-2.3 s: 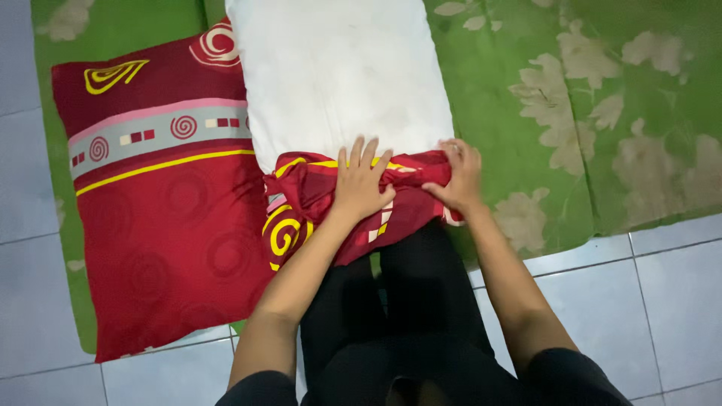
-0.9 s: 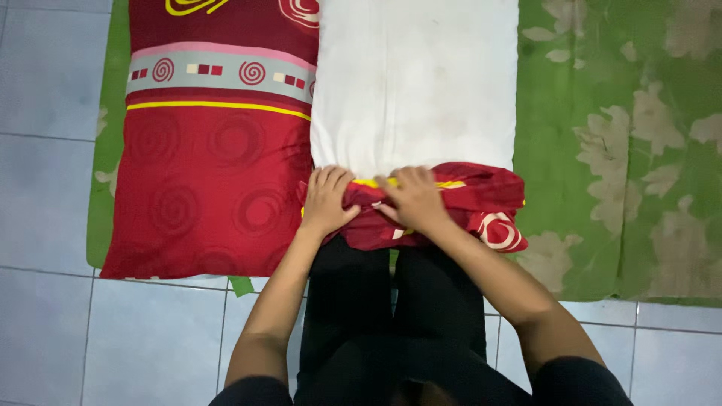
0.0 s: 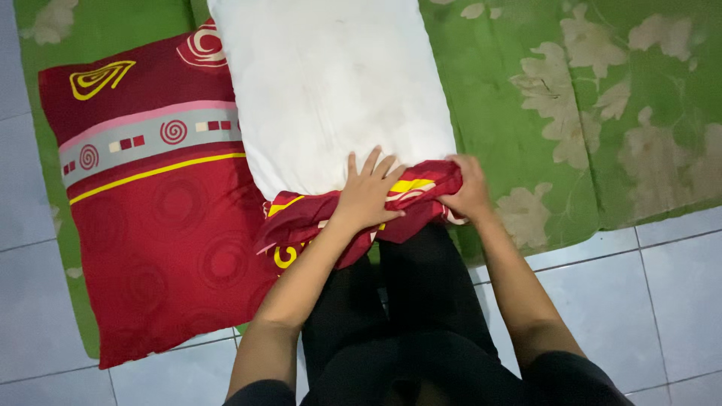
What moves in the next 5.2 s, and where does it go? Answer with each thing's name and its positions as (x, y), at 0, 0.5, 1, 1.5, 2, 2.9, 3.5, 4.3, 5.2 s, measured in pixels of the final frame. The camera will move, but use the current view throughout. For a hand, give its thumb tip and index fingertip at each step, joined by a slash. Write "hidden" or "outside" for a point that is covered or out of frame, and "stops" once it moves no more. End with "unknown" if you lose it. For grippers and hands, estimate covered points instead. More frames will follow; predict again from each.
white pillow: (333, 90) (332, 84) (328, 76) (314, 78) (325, 78) (337, 85) (337, 85) (349, 80) (353, 84)
red patterned pillowcase: (359, 210) (363, 209) (364, 205) (339, 206) (348, 207) (364, 206) (361, 211) (365, 210) (370, 206)
left hand: (401, 216)/(404, 168) (325, 187)/(301, 162) (276, 198)/(264, 185) (274, 205)/(253, 198) (289, 222)/(272, 210) (322, 213)/(322, 192) (387, 219)/(369, 177) (438, 189)/(452, 166) (400, 208)/(402, 173)
right hand: (432, 193)/(451, 159) (424, 193)/(436, 132) (261, 177)/(245, 176) (252, 175)/(250, 167) (253, 176)/(257, 164) (385, 205)/(386, 170) (417, 209)/(425, 169) (443, 208)/(459, 173) (450, 195)/(462, 167)

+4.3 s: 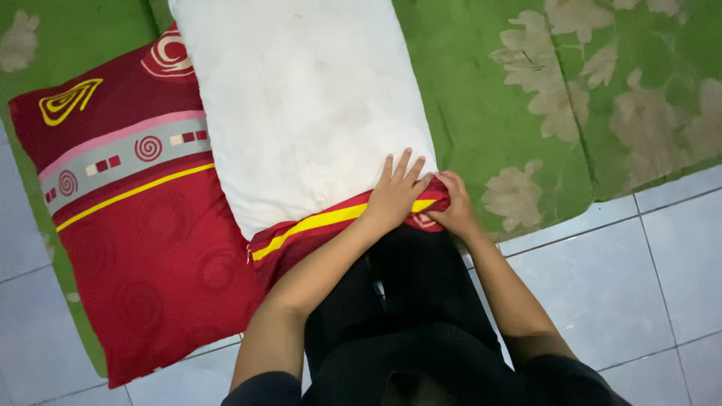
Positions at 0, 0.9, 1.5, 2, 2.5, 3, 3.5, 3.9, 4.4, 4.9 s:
white pillow: (307, 96) (305, 108) (305, 108) (305, 108) (305, 108) (305, 108) (305, 108) (305, 108) (305, 108) (297, 84)
red patterned pillowcase: (344, 223) (350, 216) (358, 220) (359, 234) (372, 245) (360, 174) (346, 160) (340, 155) (427, 125) (507, 115)
left hand: (415, 195)/(426, 170) (379, 218)/(376, 183) (324, 248)/(308, 213) (312, 266)/(290, 241) (301, 270)/(293, 259) (227, 193)/(209, 153) (294, 137)/(284, 114) (261, 150)/(245, 132) (377, 138)/(378, 113) (268, 164)/(236, 145)
right hand: (425, 210)/(437, 174) (432, 193)/(440, 164) (398, 217)/(386, 198) (416, 239)/(408, 208) (443, 245)/(437, 223) (467, 107)/(465, 101) (365, 129)/(362, 103) (366, 154)/(377, 82) (481, 119)/(481, 93) (508, 108)/(531, 72)

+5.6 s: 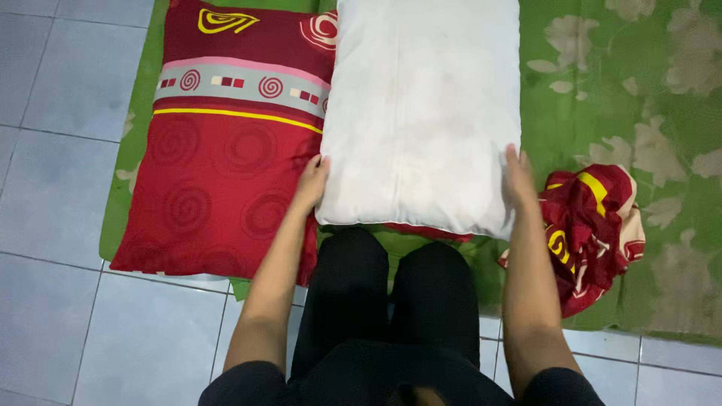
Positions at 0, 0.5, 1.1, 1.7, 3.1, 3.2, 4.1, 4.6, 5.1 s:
white pillow: (423, 113) (454, 16) outside outside outside stops
pillow in red patterned cover: (231, 138) (231, 138) (231, 138) (231, 138) (202, 67) (227, 59) (364, 86) (359, 94) (331, 63)
left hand: (326, 156)/(320, 153) (370, 59)/(364, 48) (429, 25)/(410, 12) (424, 70)/(409, 47) (166, 95)/(177, 107) (198, 100)/(209, 114) (321, 189)/(335, 164) (370, 207)/(375, 158) (319, 164)/(308, 152)
right hand: (511, 146)/(516, 148) (541, 50)/(561, 45) (571, 32)/(609, 26) (536, 53)/(560, 47) (287, 116)/(284, 95) (322, 117)/(320, 92) (454, 150)/(462, 137) (431, 150)/(436, 130) (356, 137)/(372, 115)

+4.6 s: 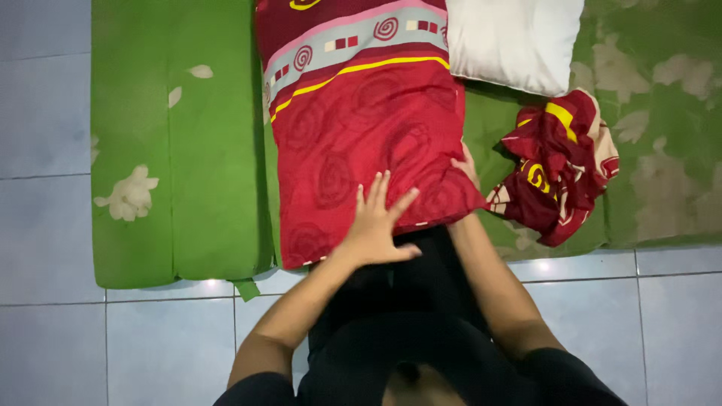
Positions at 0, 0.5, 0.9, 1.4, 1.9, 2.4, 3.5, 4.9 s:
pillow in red patterned cover: (367, 113) (347, 105) (376, 122) (380, 154) (357, 159) (388, 122) (353, 107) (270, 86)
left hand: (402, 234)/(401, 185) (339, 196)/(327, 187) (239, 201)/(220, 191) (232, 220)/(219, 186) (251, 176)/(215, 146) (336, 98)/(321, 65) (293, 123)/(251, 103) (205, 137)/(228, 125)
right hand: (450, 156)/(450, 133) (382, 173)/(396, 147) (301, 241)/(329, 208) (471, 100)/(477, 89) (472, 82)/(487, 75) (451, 207)/(473, 197) (445, 163)/(452, 153) (302, 138)/(319, 104)

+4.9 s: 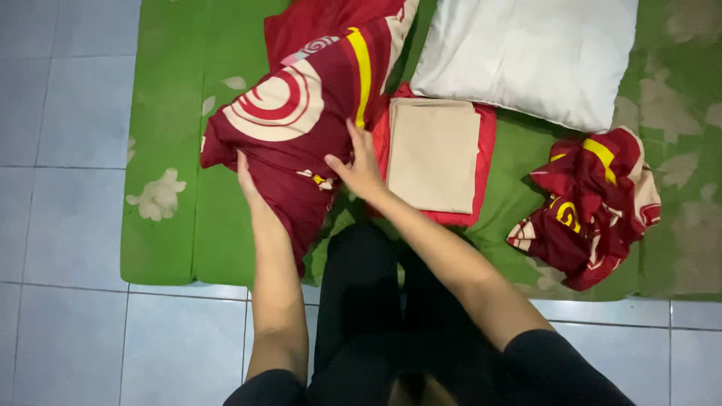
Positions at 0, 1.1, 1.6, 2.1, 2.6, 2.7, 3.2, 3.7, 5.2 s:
pillow in red patterned cover: (310, 107) (327, 140) (324, 137) (332, 118) (331, 124) (330, 131) (414, 113) (414, 126) (408, 125)
left hand: (241, 151)/(263, 140) (235, 210)/(237, 207) (373, 222)/(347, 186) (250, 184)/(261, 167) (355, 190)/(334, 202) (352, 181)/(335, 197) (339, 160)/(331, 149) (415, 186)/(404, 156) (442, 148)/(433, 143)
right hand: (334, 156)/(353, 125) (330, 196)/(322, 179) (381, 129)/(390, 115) (337, 233)/(338, 224) (436, 101)/(465, 88) (429, 107)/(452, 92) (437, 237)/(464, 220) (466, 198)/(472, 192) (490, 235)/(499, 185)

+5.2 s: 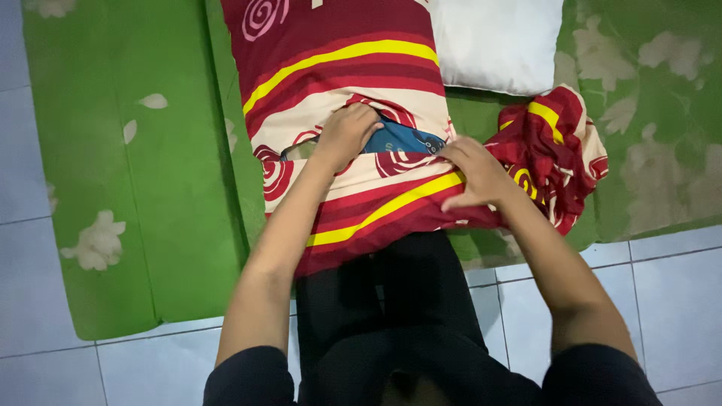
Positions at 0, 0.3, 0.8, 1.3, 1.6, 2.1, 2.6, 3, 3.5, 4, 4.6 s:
blue and green printed inner pillow: (386, 139) (387, 144) (378, 154) (372, 141) (364, 138) (395, 146) (367, 159) (367, 159) (367, 159) (361, 160) (369, 156)
left hand: (382, 127)/(373, 123) (384, 127)/(377, 123) (426, 212)/(419, 186) (417, 161)/(422, 138) (414, 141)/(411, 136) (398, 135)/(400, 126) (363, 229)/(368, 195) (363, 227)/(368, 204) (327, 241)/(324, 196) (318, 217)/(314, 219) (321, 249)/(313, 210)
right hand: (440, 208)/(443, 158) (437, 197)/(443, 169) (450, 229)/(432, 183) (439, 164)/(438, 157) (434, 166)/(441, 159) (430, 184)/(438, 174) (411, 200)/(420, 185) (398, 209)/(386, 201) (411, 207)/(405, 189) (356, 209)/(324, 195) (358, 163)/(345, 157)

